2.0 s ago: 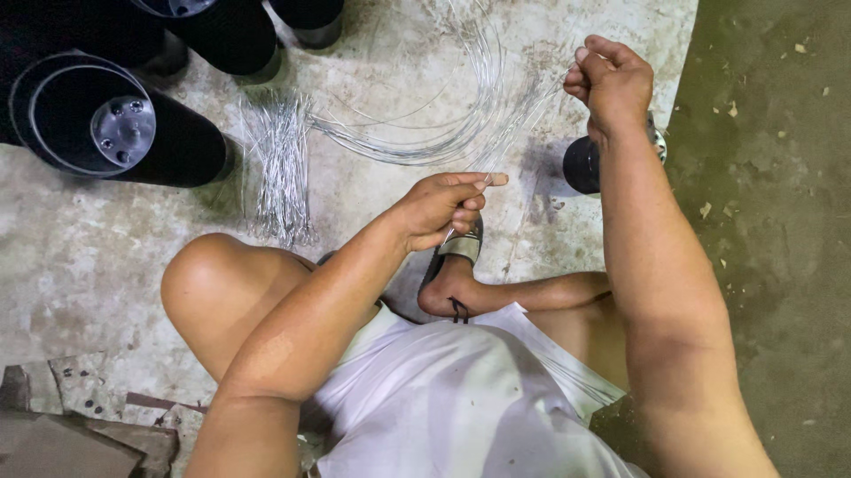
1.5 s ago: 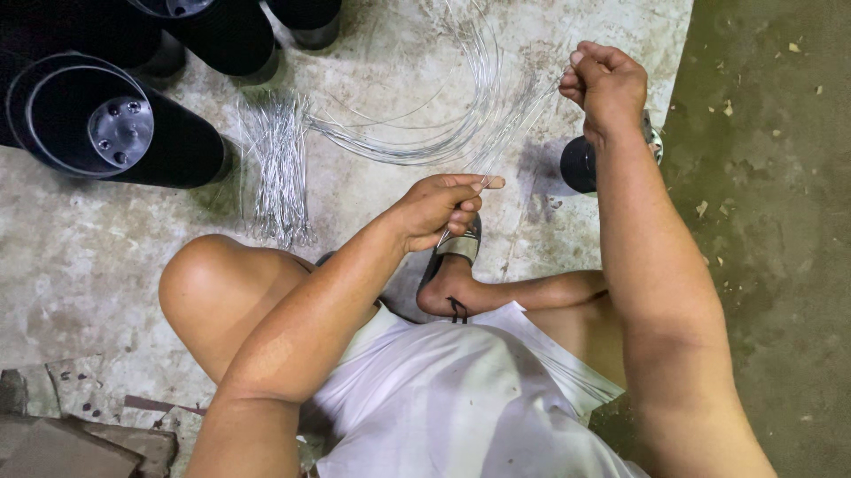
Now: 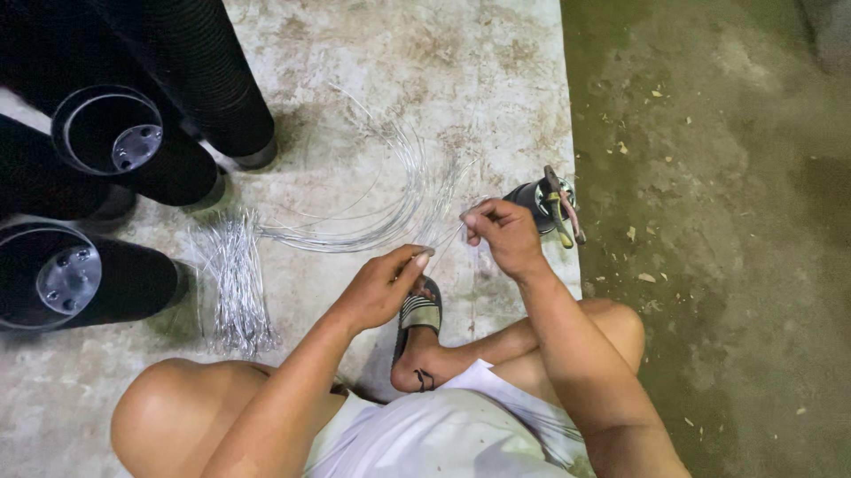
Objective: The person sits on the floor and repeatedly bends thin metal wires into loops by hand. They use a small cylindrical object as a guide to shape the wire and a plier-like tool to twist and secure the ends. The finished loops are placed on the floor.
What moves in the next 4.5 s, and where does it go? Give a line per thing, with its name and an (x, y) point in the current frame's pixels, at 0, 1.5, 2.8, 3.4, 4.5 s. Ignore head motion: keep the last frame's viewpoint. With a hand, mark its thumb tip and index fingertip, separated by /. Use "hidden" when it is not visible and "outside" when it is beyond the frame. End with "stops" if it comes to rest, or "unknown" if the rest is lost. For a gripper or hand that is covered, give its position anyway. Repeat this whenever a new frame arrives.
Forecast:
twisted bunch of thin wires: (441, 242) (429, 260) (421, 272) (425, 280) (428, 288)
left hand: (425, 261)/(432, 256) (426, 263)/(425, 256) (420, 272)/(418, 264) (418, 283)/(425, 276) (420, 297)/(424, 292)
right hand: (470, 218)/(469, 223) (460, 256)/(448, 253) (431, 283)/(438, 277) (441, 283)/(438, 286) (440, 291)/(439, 300)

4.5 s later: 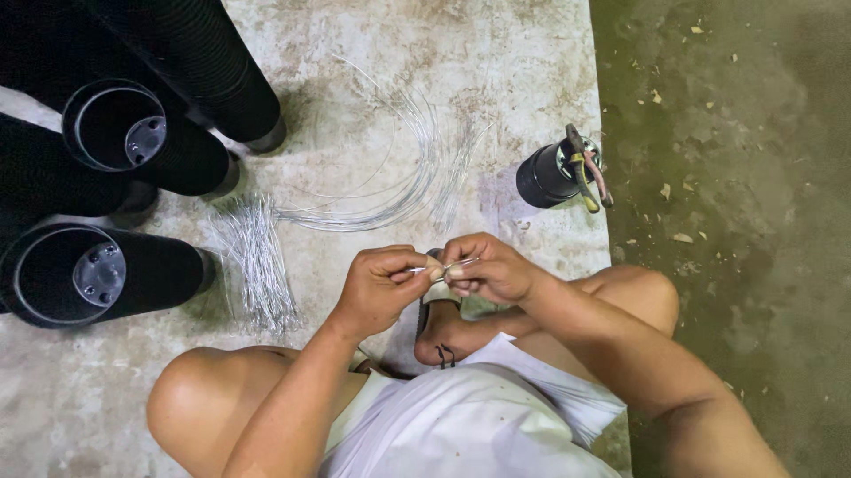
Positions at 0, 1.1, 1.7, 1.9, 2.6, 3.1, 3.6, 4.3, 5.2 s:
twisted bunch of thin wires: (440, 267) (442, 272) (448, 277) (448, 274) (452, 280) (454, 281) (451, 274) (455, 281) (459, 281)
left hand: (432, 277)/(436, 271) (433, 273)/(434, 268) (437, 281)/(439, 272) (437, 280)/(441, 270) (441, 287)/(442, 278) (444, 287)/(443, 281) (441, 279)/(443, 279) (448, 287)/(449, 282) (448, 284)/(447, 281)
right hand: (453, 269)/(452, 278) (455, 280)/(452, 263) (454, 268)/(452, 282) (469, 268)/(460, 258) (464, 293)/(465, 286) (463, 281)/(460, 288) (467, 291)/(459, 271) (469, 280)/(469, 283) (492, 279)/(503, 289)

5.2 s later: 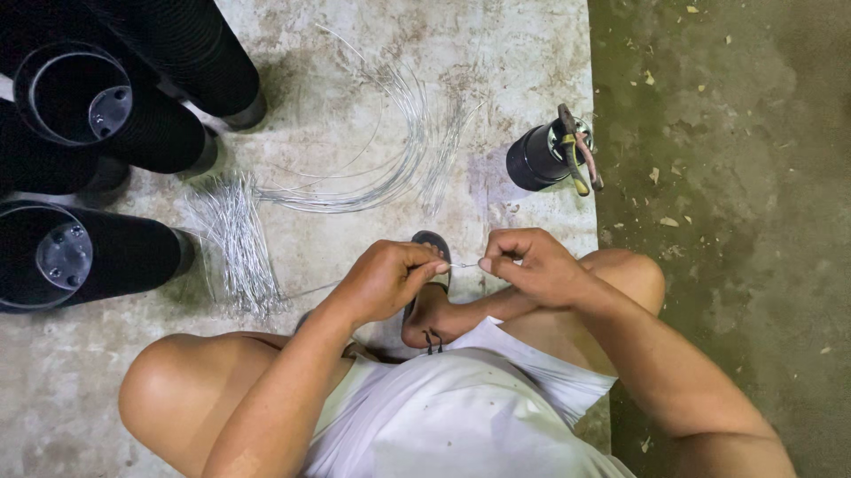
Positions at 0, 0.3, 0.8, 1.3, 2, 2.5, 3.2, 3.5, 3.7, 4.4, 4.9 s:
pliers with yellow and pink handles: (576, 149) (576, 149) (576, 149) (572, 141) (471, 229) (442, 255) stops
twisted bunch of thin wires: (452, 266) (447, 231) (389, 215) (397, 202) (391, 201) (415, 189) (428, 196) (435, 196) (434, 190) (427, 194) (438, 188)
left hand: (441, 269)/(440, 267) (430, 241)/(422, 225) (411, 229)/(418, 232) (401, 218)/(403, 214) (385, 222)/(382, 211) (392, 234)/(389, 213) (393, 226)/(394, 220) (402, 228)/(406, 232) (400, 226)/(403, 228) (405, 226)/(409, 230) (407, 223)/(411, 227)
right hand: (486, 265)/(497, 275) (485, 248)/(491, 252) (446, 263)/(450, 232) (565, 183)/(589, 143) (478, 258)/(473, 250) (455, 283)/(453, 273) (461, 280)/(465, 274) (461, 281)/(455, 268) (460, 285)/(449, 277) stops

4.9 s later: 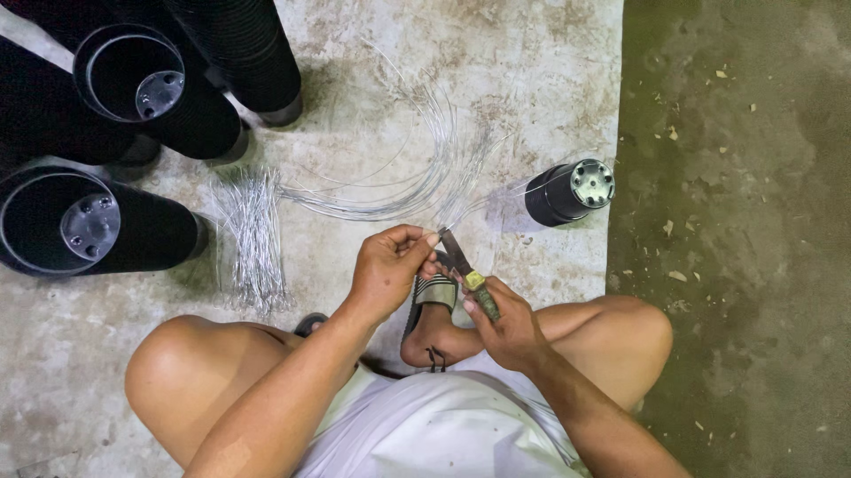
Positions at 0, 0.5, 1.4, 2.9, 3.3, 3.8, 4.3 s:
pliers with yellow and pink handles: (471, 278) (470, 276) (471, 274) (536, 215) (591, 182) stops
twisted bunch of thin wires: (468, 210) (468, 205) (475, 200) (456, 193) (455, 202) (450, 227) (421, 217)
right hand: (469, 304)/(466, 295) (469, 306)/(461, 298) (468, 297)/(461, 287) (529, 242)/(529, 243) (573, 200)/(602, 189) (483, 242)/(466, 236) (444, 267)/(441, 263)

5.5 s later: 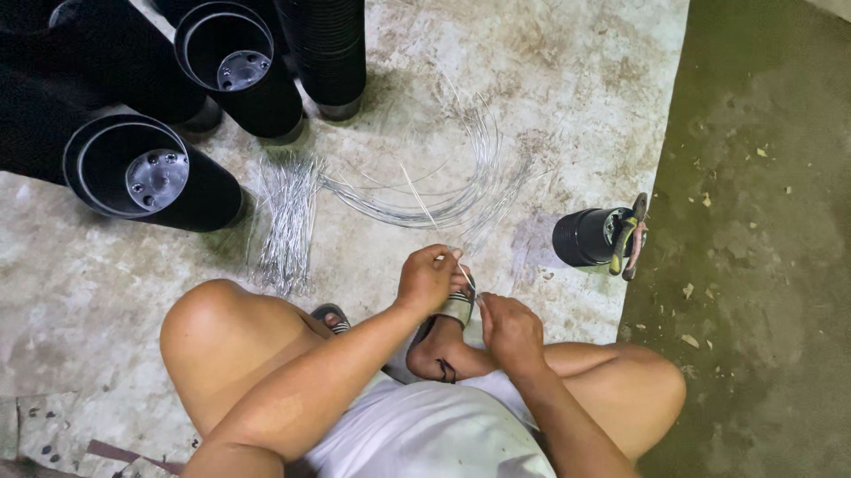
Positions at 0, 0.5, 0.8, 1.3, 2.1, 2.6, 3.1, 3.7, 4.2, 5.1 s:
twisted bunch of thin wires: (436, 228) (453, 248) (447, 249) (424, 248) hidden hidden hidden hidden hidden hidden
left hand: (460, 252)/(462, 261) (460, 251)/(465, 259) (457, 253)/(457, 262) (479, 289)/(468, 286) (472, 281)/(469, 274) (479, 290)/(474, 284) (481, 293)/(476, 287) (481, 299)/(474, 293) (486, 303)/(481, 295) (474, 298)/(466, 288)
right hand: (483, 305)/(484, 298) (474, 304)/(475, 297) (465, 302)/(463, 293) (432, 290)/(432, 281) (486, 245)/(482, 237) (426, 382)/(421, 379) (427, 378)/(423, 375) (425, 377)/(424, 375) (430, 371)/(430, 371) (456, 180)/(453, 179)

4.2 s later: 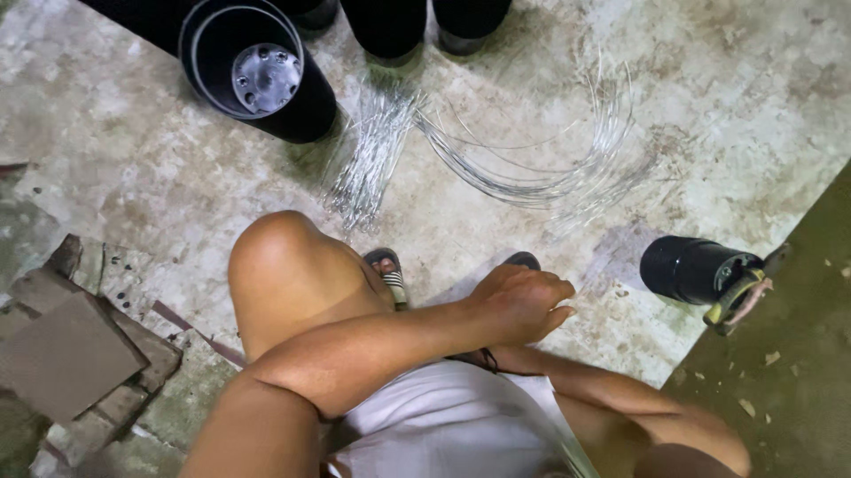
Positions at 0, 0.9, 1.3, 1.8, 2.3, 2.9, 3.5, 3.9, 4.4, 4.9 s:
single thin curved wire: (503, 147) (503, 147) (516, 181) (536, 147) (656, 203) (738, 272) (585, 265) (514, 369) (529, 286) (575, 249)
left hand: (566, 315)/(561, 303) (556, 307)/(551, 293) (548, 288)/(546, 268) (542, 284)/(539, 263) (558, 246)/(541, 226) (479, 180)/(484, 165) (518, 192)/(533, 185) (538, 200)/(553, 195) (563, 227)/(568, 225) (568, 243)/(573, 241)
right hand: (466, 347)/(467, 347) (568, 163)/(564, 160) (547, 155)/(560, 167) (569, 130)/(571, 131) (716, 210)/(706, 200) (649, 324)/(655, 310) (615, 321)/(623, 295) (561, 307)/(558, 288) (527, 290)/(528, 272) (584, 241)/(597, 227)

